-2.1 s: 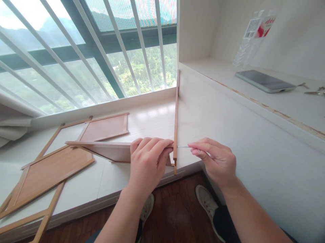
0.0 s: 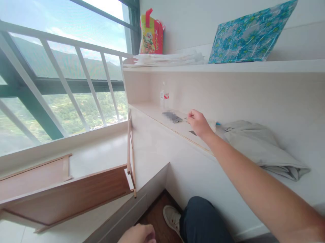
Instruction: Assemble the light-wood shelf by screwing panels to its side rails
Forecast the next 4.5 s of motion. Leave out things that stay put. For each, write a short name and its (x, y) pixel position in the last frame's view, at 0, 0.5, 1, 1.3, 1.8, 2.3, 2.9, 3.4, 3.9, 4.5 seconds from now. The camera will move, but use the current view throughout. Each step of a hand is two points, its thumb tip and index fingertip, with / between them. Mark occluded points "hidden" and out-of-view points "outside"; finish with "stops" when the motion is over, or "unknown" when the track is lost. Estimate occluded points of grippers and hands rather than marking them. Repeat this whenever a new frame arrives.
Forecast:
small metal hex key: (186, 119) hidden hidden hidden (178, 134) (162, 163) hidden hidden hidden hidden
small dark screw: hidden hidden hidden hidden (165, 132) (154, 165) hidden hidden hidden hidden
right hand: (187, 122)/(188, 120) (186, 124)/(188, 121) (186, 124)/(188, 121) (186, 118)/(187, 118) (164, 134)/(168, 138) (154, 165)/(158, 168) (147, 197)/(139, 183) (142, 199)/(134, 190) (142, 200)/(134, 196) (142, 198)/(137, 196)

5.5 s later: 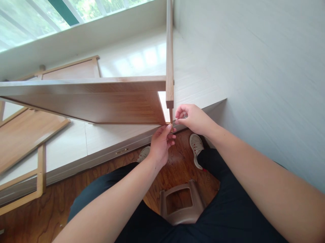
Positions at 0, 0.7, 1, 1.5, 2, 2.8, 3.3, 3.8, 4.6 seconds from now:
right hand: (177, 122)/(177, 119) (178, 121)/(179, 121) (179, 123)/(180, 122) (179, 124)/(179, 124) (178, 123)/(179, 122) (176, 122)/(179, 123) (179, 126)/(174, 129) stops

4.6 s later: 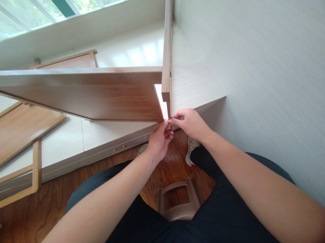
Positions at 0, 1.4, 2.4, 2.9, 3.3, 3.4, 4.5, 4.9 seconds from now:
right hand: (169, 121)/(173, 126) (172, 122)/(171, 121) (170, 121)/(172, 124) (171, 120)/(170, 124) (172, 119)/(173, 122) (172, 120)/(174, 122) (176, 122)/(177, 130) (186, 127)/(176, 127)

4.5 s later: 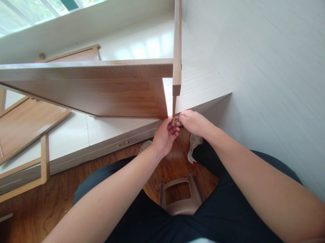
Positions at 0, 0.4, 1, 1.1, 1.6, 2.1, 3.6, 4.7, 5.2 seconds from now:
small metal hex key: hidden hidden (192, 120) (192, 119) (189, 118) (186, 111) (184, 118) stops
light-wood side rail frame: (177, 51) (173, 53) (171, 53) stops
right hand: (179, 119)/(181, 127) (190, 124)/(179, 123) (186, 118)/(186, 119) (186, 114)/(187, 116) (183, 111)/(189, 114) (181, 113)/(186, 112) (186, 123)/(182, 123) (187, 120)/(181, 124) (187, 122)/(184, 126)

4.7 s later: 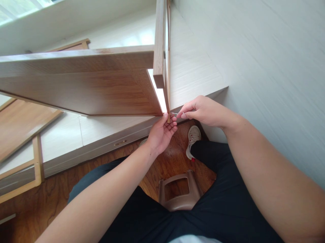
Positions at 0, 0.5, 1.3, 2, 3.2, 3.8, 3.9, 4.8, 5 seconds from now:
right hand: (181, 117)/(176, 121) (182, 119)/(179, 123) (184, 118)/(180, 122) (185, 117)/(179, 120) (184, 119)/(179, 123) (185, 118)/(178, 121) (185, 117)/(178, 119) (179, 113)/(179, 111) (179, 115)/(179, 112)

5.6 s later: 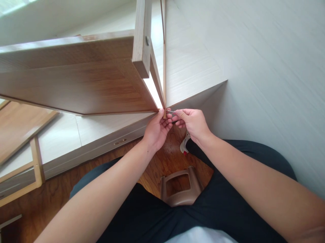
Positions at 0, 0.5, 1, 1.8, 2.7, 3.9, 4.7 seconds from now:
light-wood shelf panel: (79, 76) (78, 75) (80, 73) (83, 71) (84, 70) stops
light-wood side rail frame: (151, 44) (151, 44) (150, 44) (149, 46) (148, 48) (149, 49) (148, 50)
right hand: (175, 111)/(173, 115) (178, 107)/(177, 120) (178, 109)/(182, 118) (175, 102)/(175, 119) (180, 98)/(181, 119) (171, 105)/(176, 116) (179, 102)/(175, 114)

